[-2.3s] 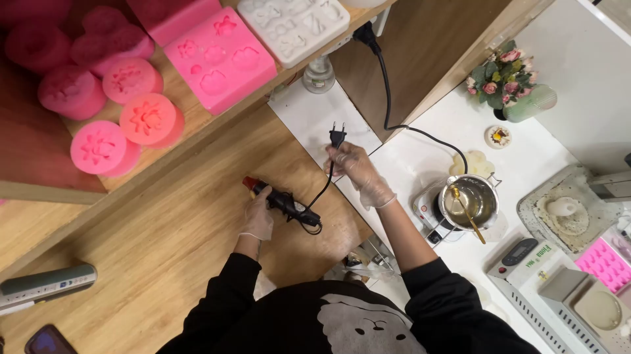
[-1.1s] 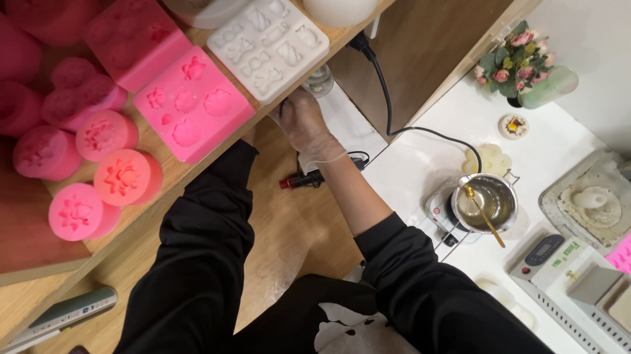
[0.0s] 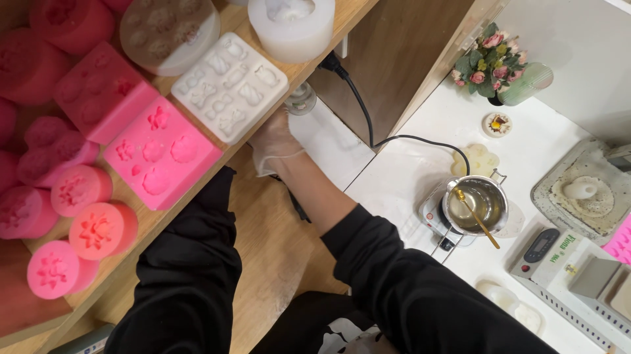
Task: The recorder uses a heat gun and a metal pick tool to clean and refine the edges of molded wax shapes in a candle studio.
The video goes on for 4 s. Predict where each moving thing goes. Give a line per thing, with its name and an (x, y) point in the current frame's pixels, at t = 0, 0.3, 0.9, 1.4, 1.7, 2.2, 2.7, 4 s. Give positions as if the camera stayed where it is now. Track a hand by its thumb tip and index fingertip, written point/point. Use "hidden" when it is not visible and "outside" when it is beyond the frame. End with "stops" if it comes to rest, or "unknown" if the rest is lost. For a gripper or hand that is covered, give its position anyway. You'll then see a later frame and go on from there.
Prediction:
black heat gun with red nozzle: (299, 206) (299, 206) (299, 206) (299, 206) (299, 206) (284, 190) (311, 311) outside
metal pick with wooden handle: hidden hidden hidden (275, 184) (351, 243) (397, 257) hidden (340, 173)
left hand: (233, 170)/(233, 157) (234, 168)/(235, 156) (287, 80)/(289, 74) (283, 172)/(290, 162) (359, 243)/(353, 222) (301, 204)/(294, 205) (299, 324)/(327, 302) outside
right hand: (267, 78)/(247, 73) (282, 75)/(237, 66) (295, 86)/(251, 82) (306, 168)/(299, 155) (349, 222)/(335, 228) (407, 247)/(396, 262) (327, 222)/(312, 228) (340, 160)/(340, 172)

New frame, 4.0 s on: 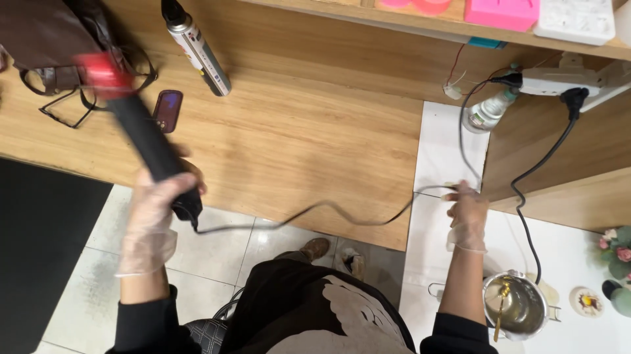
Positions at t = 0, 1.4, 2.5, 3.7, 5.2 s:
black heat gun with red nozzle: (144, 136) (404, 171) (410, 155) (362, 157) (333, 173)
metal pick with wooden handle: (453, 186) (374, 161) (351, 146) hidden (371, 133)
left hand: (196, 178)/(186, 154) (374, 208)/(379, 196) (387, 227)/(366, 174) (353, 160)/(365, 166) (325, 144)/(345, 168)
right hand: (467, 179)/(453, 186) (416, 164)/(383, 156) (384, 179)/(383, 163) (352, 207)/(381, 148) (358, 213)/(355, 209)

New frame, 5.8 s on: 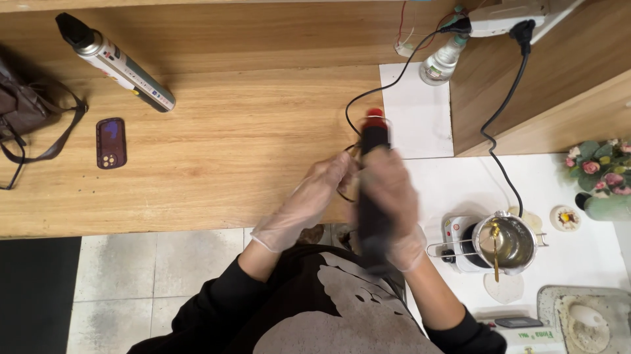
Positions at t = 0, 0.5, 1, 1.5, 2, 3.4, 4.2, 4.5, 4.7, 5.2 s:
black heat gun with red nozzle: (376, 187) (461, 181) (457, 182) (455, 179) (459, 172) (487, 181) (441, 181) (445, 171) (453, 169) (459, 167)
metal pick with wooden handle: (341, 140) (343, 160) (342, 167) (345, 164) (339, 155) (321, 145) (333, 139) (336, 135) (342, 132) (349, 127)
left hand: (340, 164)/(345, 182) (328, 180)/(328, 157) (329, 186)/(331, 168) (331, 184)/(333, 168) (323, 169)/(335, 179) (302, 152)/(301, 143) (316, 157)/(311, 152) (318, 150)/(312, 145) (322, 147)/(318, 140) (331, 142)/(326, 136)
right hand: (339, 210)/(359, 186) (446, 193)/(470, 162) (433, 195)/(460, 163) (430, 196)/(457, 162) (450, 193)/(481, 154) (485, 191)/(499, 171) (406, 192)/(443, 167) (419, 181)/(454, 156) (418, 175)/(456, 151) (423, 176)/(463, 153)

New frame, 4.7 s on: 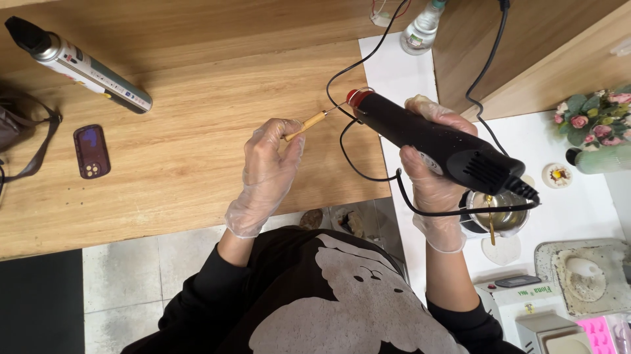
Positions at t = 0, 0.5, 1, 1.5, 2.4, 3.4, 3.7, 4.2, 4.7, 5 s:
left hand: (300, 136)/(294, 130) (308, 130)/(302, 124) (298, 123)/(300, 124) (288, 121)/(296, 127) (302, 139)/(300, 135) (307, 143)/(309, 137) (309, 141)/(310, 138) (305, 138)/(301, 132) (290, 128)/(301, 129) (288, 128)/(300, 130)
right hand: (397, 154)/(432, 124) (402, 153)/(439, 125) (404, 155)/(434, 125) (407, 159)/(438, 130) (392, 165)/(429, 133) (392, 164)/(431, 136) (391, 167)/(426, 135) (396, 158)/(433, 128) (394, 160)/(431, 130) (399, 158)/(436, 128)

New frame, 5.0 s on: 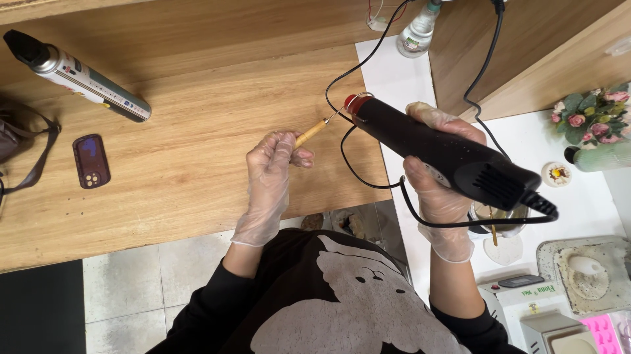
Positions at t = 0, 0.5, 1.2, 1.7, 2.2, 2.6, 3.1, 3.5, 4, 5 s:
black heat gun with red nozzle: (439, 151) (440, 152) (443, 151) (433, 159) (428, 163) (442, 159) (442, 156) (443, 138) (442, 128) (368, 142)
metal pick with wooden handle: (318, 127) (320, 127) (323, 123) (324, 127) (324, 130) (324, 129) (323, 130) (298, 114) (275, 122) (343, 160)
left hand: (288, 135)/(300, 136) (288, 134)/(301, 136) (306, 147)/(305, 138) (308, 151)/(309, 144) (303, 145)/(304, 135) (296, 139)/(304, 140) (295, 139)/(304, 140) (280, 136)/(292, 122) (256, 145)/(266, 132) (317, 172)/(325, 170)
right hand: (401, 163)/(437, 133) (405, 163)/(440, 133) (405, 162)/(440, 133) (393, 171)/(430, 139) (391, 176)/(424, 144) (403, 175)/(438, 142) (404, 170)/(441, 137) (420, 146)/(455, 108) (521, 112)/(459, 96) (378, 168)/(394, 157)

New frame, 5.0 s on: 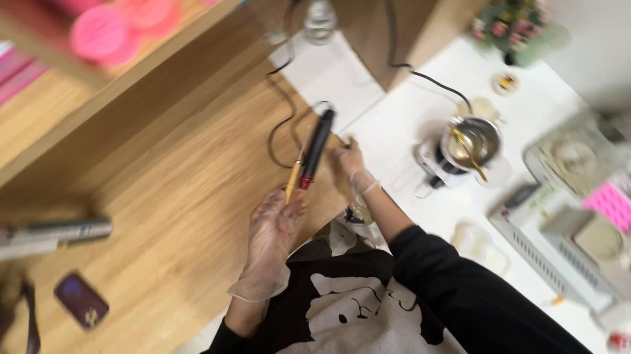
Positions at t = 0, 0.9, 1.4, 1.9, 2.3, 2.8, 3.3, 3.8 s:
metal pick with wooden handle: (296, 171) (627, 349) outside outside outside outside outside outside
small white wax flower: hidden outside outside outside (585, 159) outside outside outside
left hand: (279, 194)/(286, 188) (533, 285)/(529, 274) (553, 295)/(543, 288) (621, 241)/(622, 256) (531, 140)/(547, 140) (564, 87)/(581, 86) (585, 98)/(597, 101) (582, 101)/(595, 104)
right hand: (339, 153)/(347, 135) (576, 316)/(618, 328) (554, 347)/outside (604, 271)/outside outside outside outside outside

